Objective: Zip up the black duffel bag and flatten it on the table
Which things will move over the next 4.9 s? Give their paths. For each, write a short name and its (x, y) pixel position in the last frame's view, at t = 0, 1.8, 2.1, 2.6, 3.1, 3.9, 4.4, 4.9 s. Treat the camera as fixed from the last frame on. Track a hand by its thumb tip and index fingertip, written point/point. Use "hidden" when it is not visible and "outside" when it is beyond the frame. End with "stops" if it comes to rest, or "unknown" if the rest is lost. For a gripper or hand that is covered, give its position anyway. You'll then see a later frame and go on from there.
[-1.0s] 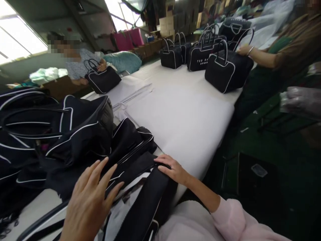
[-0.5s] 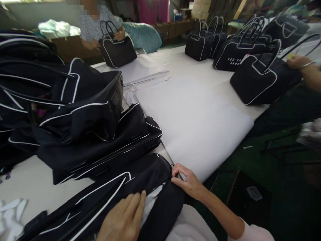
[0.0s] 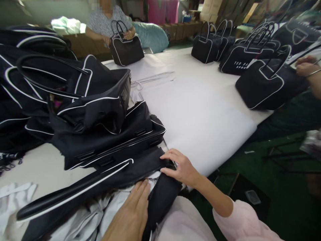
black duffel bag with white piping: (118, 201) (125, 204) (123, 209) (119, 208) (117, 207) (115, 207) (143, 196) (147, 194)
left hand: (143, 205)/(152, 187) (139, 174)/(155, 169) (149, 180)/(159, 172) (137, 163)/(152, 157) unknown
right hand: (163, 170)/(161, 159) (164, 182)/(158, 186) (163, 180)/(158, 184) (159, 174)/(157, 177) (181, 148)/(176, 149) (175, 157)/(169, 154) (179, 162)/(174, 157) (179, 169)/(175, 161)

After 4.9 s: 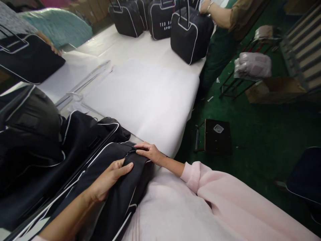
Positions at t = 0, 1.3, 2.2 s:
black duffel bag with white piping: (103, 194) (96, 201) hidden
left hand: (136, 164)/(138, 165) (128, 157)/(126, 165) outside
right hand: (137, 152)/(133, 148) (136, 144)/(133, 146) unknown

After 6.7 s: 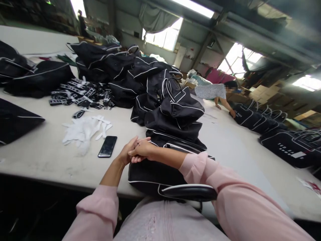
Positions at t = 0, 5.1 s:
black duffel bag with white piping: (168, 171) (233, 235)

